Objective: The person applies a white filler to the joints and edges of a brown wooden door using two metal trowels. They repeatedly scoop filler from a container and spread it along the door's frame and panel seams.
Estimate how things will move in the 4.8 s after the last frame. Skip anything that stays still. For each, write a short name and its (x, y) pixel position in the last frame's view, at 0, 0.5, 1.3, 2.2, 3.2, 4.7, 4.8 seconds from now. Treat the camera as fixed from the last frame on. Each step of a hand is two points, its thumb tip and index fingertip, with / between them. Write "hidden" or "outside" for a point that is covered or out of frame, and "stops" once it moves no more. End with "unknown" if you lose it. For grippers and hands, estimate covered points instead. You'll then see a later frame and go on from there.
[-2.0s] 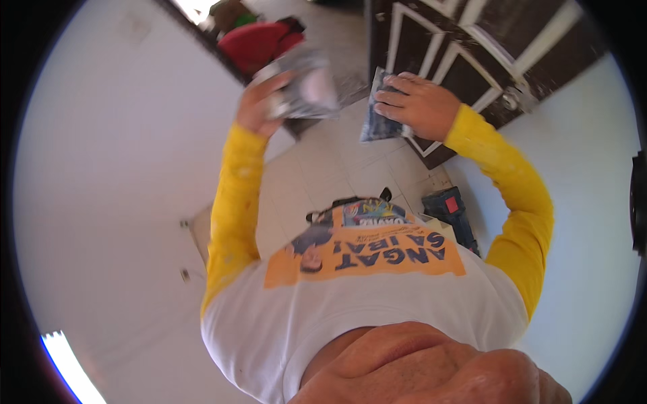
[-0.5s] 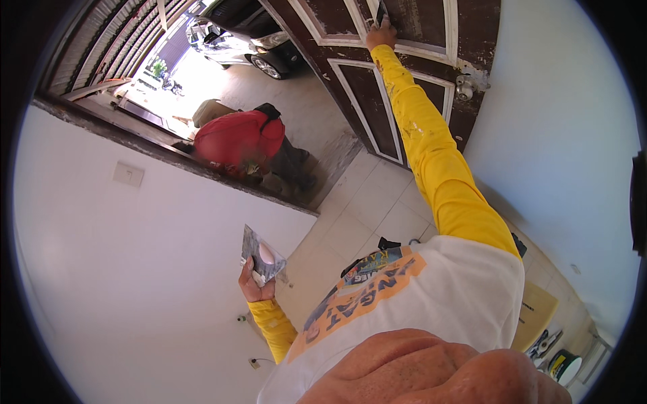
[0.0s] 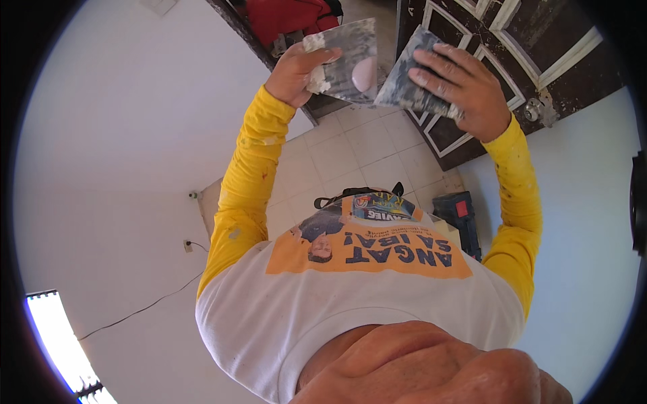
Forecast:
metal trowel blade: (344, 63) (293, 42) (243, 128) (256, 41) (355, 96) (392, 48) (394, 50)
metal trowel blade: (417, 77) (408, 85) (506, 2) (450, 20) (460, 51) (458, 124) (453, 126)
left hand: (326, 55)/(338, 48) (264, 49)/(275, 34) (228, 128)/(232, 114) (225, 50)/(225, 31) (331, 89)/(345, 83) (358, 51)/(370, 36) (358, 51)/(371, 37)
right hand: (448, 89)/(413, 70) (423, 96)/(404, 83) outside/(498, 0) (455, 39)/(454, 25) (462, 71)/(459, 41) (476, 135)/(470, 127) (471, 134)/(467, 127)

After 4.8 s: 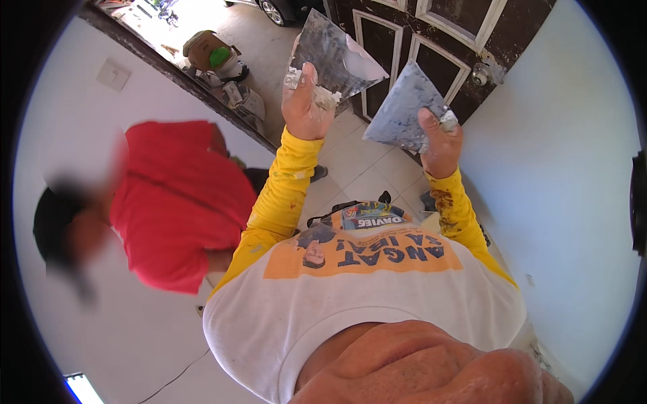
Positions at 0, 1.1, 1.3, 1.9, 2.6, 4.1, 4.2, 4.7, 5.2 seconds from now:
metal trowel blade: (335, 61) (336, 84) (336, 84) (359, 97) (308, 144) (291, 116) (304, 131) (296, 144) (357, 85)
metal trowel blade: (408, 111) (384, 126) (380, 111) (391, 121) outside (371, 115) (363, 118) (395, 99) (404, 114)
left hand: (304, 71)/(312, 56) (309, 80)/(327, 65) (316, 82)/(341, 73) (355, 123)/(359, 98) (309, 151)/(308, 139) (286, 140)/(283, 119) (297, 148)/(298, 122) (293, 154)/(295, 135) (332, 90)/(333, 74)
right hand: (427, 112)/(421, 107) (411, 137)/(386, 117) (413, 120)/(377, 114) (411, 105)/(399, 105) outside (390, 108)/(376, 99) (382, 111)/(370, 99) (401, 119)/(408, 100) (385, 125)/(397, 104)

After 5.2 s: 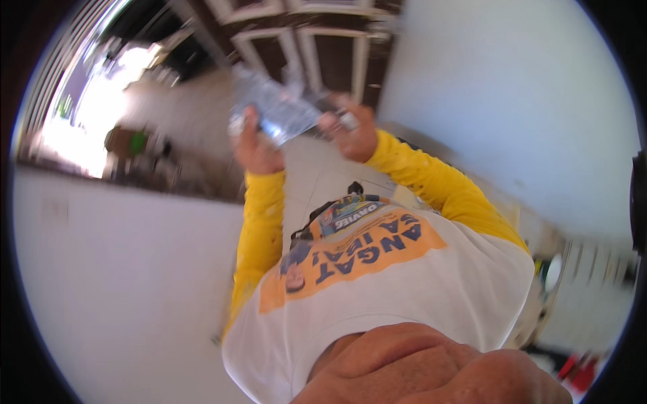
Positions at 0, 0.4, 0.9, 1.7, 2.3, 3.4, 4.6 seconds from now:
metal trowel blade: (271, 105) (327, 76) (331, 29) (230, 114) (220, 153) (241, 97) (241, 65)
metal trowel blade: (329, 106) (400, 92) (364, 79) outside outside outside (318, 7)
left hand: (251, 122)/(244, 108) (313, 59)/(327, 60) (319, 41)/(329, 29) (230, 117)/(225, 115) (218, 153)/(218, 159) (238, 108)/(233, 96) (238, 73)/(239, 65)
right hand: (317, 126)/(316, 101) (402, 96)/(399, 89) (379, 83)/(375, 75) outside outside (314, 6)/outside (324, 5)/(321, 6)

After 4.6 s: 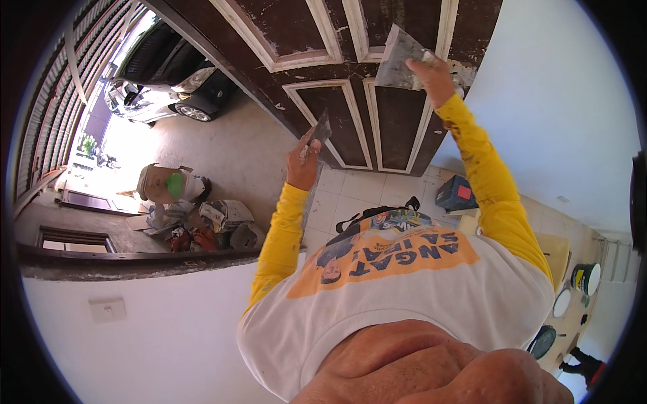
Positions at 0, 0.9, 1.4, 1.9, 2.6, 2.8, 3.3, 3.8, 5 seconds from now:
metal trowel blade: (318, 133) (309, 183) (312, 193) (338, 133) (319, 132) (304, 161) (303, 165) (342, 121) (327, 96)
metal trowel blade: (403, 61) (382, 57) (382, 32) (391, 34) (400, 58) (387, 55) (383, 58) (376, 65) (412, 73)
left hand: (317, 145)/(316, 134) (303, 186)/(307, 191) (308, 196)/(308, 198) (317, 133)/(329, 123) (299, 131)/(311, 120) (288, 156)/(299, 146) (284, 164)/(293, 152) (321, 127)/(333, 107) (290, 101)/(298, 83)
right hand: (412, 61)/(406, 59) (383, 37)/(382, 40) outside/(364, 14) (397, 26)/(378, 2) (403, 46)/(397, 41) (385, 34)/(384, 38) outside (396, 74)/(375, 60) (426, 107)/(432, 77)

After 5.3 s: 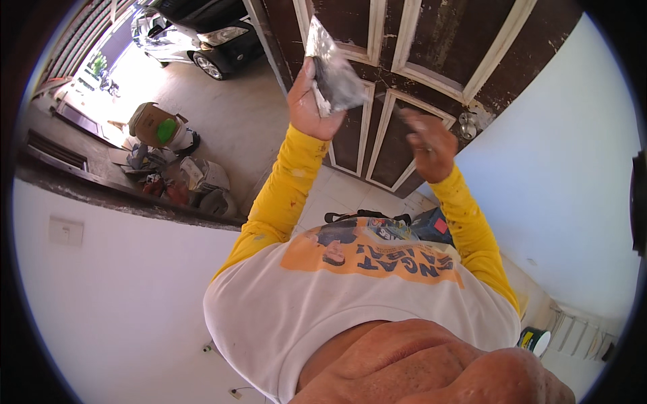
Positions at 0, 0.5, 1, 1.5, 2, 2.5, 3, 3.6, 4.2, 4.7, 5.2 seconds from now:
metal trowel blade: (332, 73) (362, 101) (361, 99) (361, 132) (353, 92) (353, 91) (317, 120) (294, 148) (384, 173) (461, 247) (486, 280)
metal trowel blade: (406, 119) (435, 46) (394, 108) (426, 111) (409, 94) (397, 126) (423, 23) (386, 87) (454, 275) (459, 273) (496, 263)
left hand: (310, 63)/(331, 58) (354, 90)/(368, 102) (357, 116)/(362, 90) (329, 154)/(361, 146) (325, 86)/(336, 73) (348, 99)/(352, 85) (310, 129)/(307, 119) (286, 150)/(279, 150) (382, 154)/(390, 161) (459, 233)/(466, 242) (465, 282)/(490, 284)
right hand: (407, 135)/(411, 119) (439, 64)/(445, 41) (420, 109)/(412, 104) (434, 110)/(424, 98) (408, 129)/(424, 103) (422, 124)/(409, 121) (423, 32)/(431, 25) (387, 99)/(387, 81) (457, 284)/(459, 277) (448, 297)/(456, 283) (508, 271)/(504, 256)

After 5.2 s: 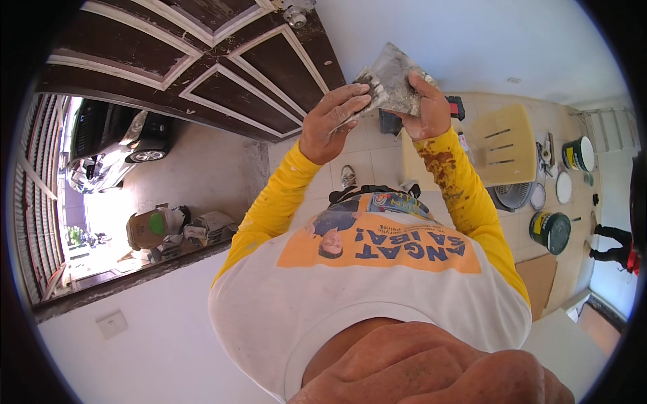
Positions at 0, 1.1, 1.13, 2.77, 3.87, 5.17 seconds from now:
metal trowel blade: (366, 98) (253, 64) (256, 66) (223, 79) (204, 163) (401, 144)
metal trowel blade: (395, 81) outside outside (287, 47) (175, 20) (407, 116)
left hand: (354, 117)/(366, 96) (255, 66)/(263, 65) (256, 65)/(264, 66) (207, 88)/(206, 76) (190, 169)/(194, 168) (398, 123)/(398, 126)
right hand: (414, 77)/(399, 70) outside outside (318, 48)/(283, 38) (178, 24)/(176, 16) (439, 132)/(443, 129)

